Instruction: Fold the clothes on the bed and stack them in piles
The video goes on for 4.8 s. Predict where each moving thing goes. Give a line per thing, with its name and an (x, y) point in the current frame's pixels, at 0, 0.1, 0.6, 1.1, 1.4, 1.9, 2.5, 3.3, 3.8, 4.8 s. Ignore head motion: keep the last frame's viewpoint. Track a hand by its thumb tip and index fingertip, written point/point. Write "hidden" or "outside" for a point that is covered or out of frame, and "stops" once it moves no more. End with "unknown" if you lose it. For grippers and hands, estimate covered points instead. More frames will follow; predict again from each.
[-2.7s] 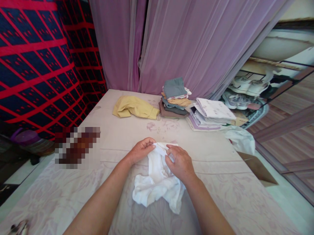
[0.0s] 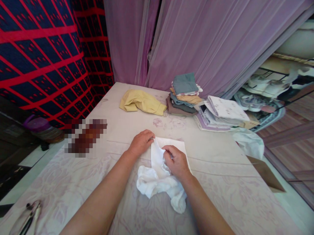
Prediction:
left hand: (152, 141)/(155, 140) (152, 140)/(155, 139) (152, 138)/(153, 140) (148, 138)/(154, 139) (152, 140)/(155, 139) (155, 145)/(157, 139) (153, 150)/(158, 140) (153, 144)/(155, 140) (152, 139)/(152, 140) (162, 147)/(165, 140)
right hand: (166, 153)/(161, 151) (167, 152)/(162, 151) (167, 153)/(160, 149) (157, 159)/(153, 156) (158, 156)/(155, 154) (161, 156)/(158, 156) (162, 158)/(157, 159) (175, 150)/(172, 151) (170, 151)/(167, 151) (173, 155)/(171, 156)

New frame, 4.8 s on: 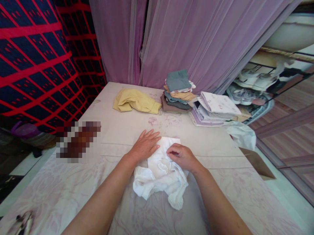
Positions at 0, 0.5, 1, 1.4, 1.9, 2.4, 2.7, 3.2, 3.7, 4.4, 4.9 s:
white shirt: (161, 172) (162, 172) (162, 171) (162, 171) (161, 170) (160, 170) (160, 169) (164, 171) (166, 171) (175, 171) (167, 153)
left hand: (158, 146)/(161, 139) (165, 157)/(168, 152) (165, 157)/(170, 155) (166, 159)/(170, 157) (159, 148)/(160, 137) (148, 137)/(151, 131) (149, 145)/(151, 140) (131, 187)/(136, 177) (142, 189)/(150, 183) (165, 168)/(157, 163) (155, 141)/(149, 131)
right hand: (169, 153)/(167, 154) (176, 157)/(174, 156) (180, 159)/(175, 157) (187, 159)/(180, 157) (173, 145)/(170, 137) (167, 147)/(166, 136) (168, 148)/(165, 140) (193, 188)/(183, 181) (184, 189)/(177, 185) (188, 190)/(182, 187) (182, 145)/(180, 139)

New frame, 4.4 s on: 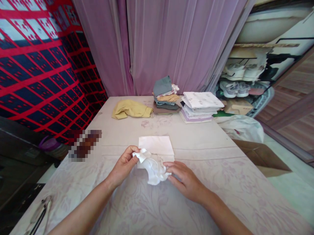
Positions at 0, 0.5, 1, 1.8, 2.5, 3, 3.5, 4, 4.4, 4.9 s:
white shirt: (155, 160) (157, 149) (156, 149) (156, 148) (156, 151) (157, 150) (157, 150) (153, 150) (152, 150) (155, 149)
left hand: (140, 155)/(139, 154) (144, 139)/(140, 132) (145, 138)/(143, 132) (158, 139)/(160, 129) (163, 134)/(163, 129) (166, 133)/(167, 131) (155, 135)/(158, 131) (140, 140)/(140, 139) (137, 138)/(138, 138) (155, 156)/(153, 142)
right hand: (169, 176)/(165, 175) (169, 141)/(169, 136) (176, 138)/(174, 133) (168, 141)/(165, 138) (169, 142)/(166, 144) (170, 139)/(169, 135) (174, 140)/(172, 134) (160, 146)/(159, 139) (160, 146)/(160, 139) (157, 146)/(157, 139)

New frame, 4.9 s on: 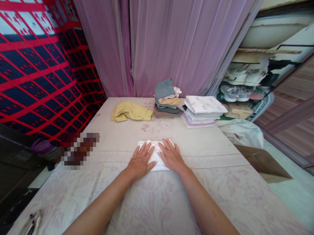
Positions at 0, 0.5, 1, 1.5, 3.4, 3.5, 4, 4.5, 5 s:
white shirt: (156, 156) (157, 156) (157, 155) (158, 155) (200, 104) (203, 103) stops
left hand: (156, 163)/(154, 148) (140, 144)/(141, 141) (142, 140)/(142, 137) (153, 155)/(151, 143) unknown
right hand: (158, 152)/(158, 144) (173, 144)/(173, 143) (173, 142)/(171, 138) (164, 148)/(164, 140) (220, 99)/(222, 94) (227, 104)/(226, 101) (221, 107)/(219, 107) (224, 104)/(221, 105) (227, 107)/(225, 105)

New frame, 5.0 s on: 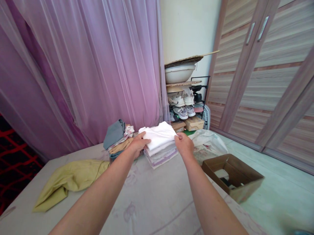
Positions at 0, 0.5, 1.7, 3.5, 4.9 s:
yellow pinafore dress: (73, 179) (73, 179) (57, 196) outside outside
left hand: (153, 141)/(147, 132) (132, 155)/(130, 151) (83, 192)/(83, 197) outside outside/(79, 224)
right hand: (177, 136)/(177, 134) (145, 138)/(147, 132) (140, 204)/(135, 194) (183, 152)/(174, 147) (146, 205)/(141, 209)

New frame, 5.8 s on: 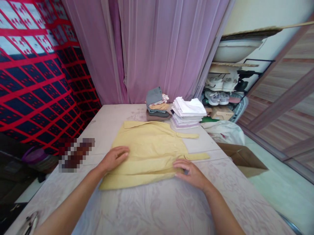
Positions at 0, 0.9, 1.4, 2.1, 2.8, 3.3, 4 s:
yellow pinafore dress: (146, 153) (147, 160) (148, 154) (147, 155) (144, 156) stops
left hand: (128, 154)/(130, 151) (120, 200)/(121, 193) (116, 163)/(117, 159) (117, 177)/(117, 161) (139, 188)/(140, 170) (133, 195)/(136, 175) (161, 190)/(163, 174)
right hand: (175, 174)/(173, 169) (181, 180)/(178, 181) (179, 170)/(176, 169) (177, 172)/(175, 169) (158, 184)/(151, 172) (175, 184)/(170, 176) (202, 158)/(204, 156)

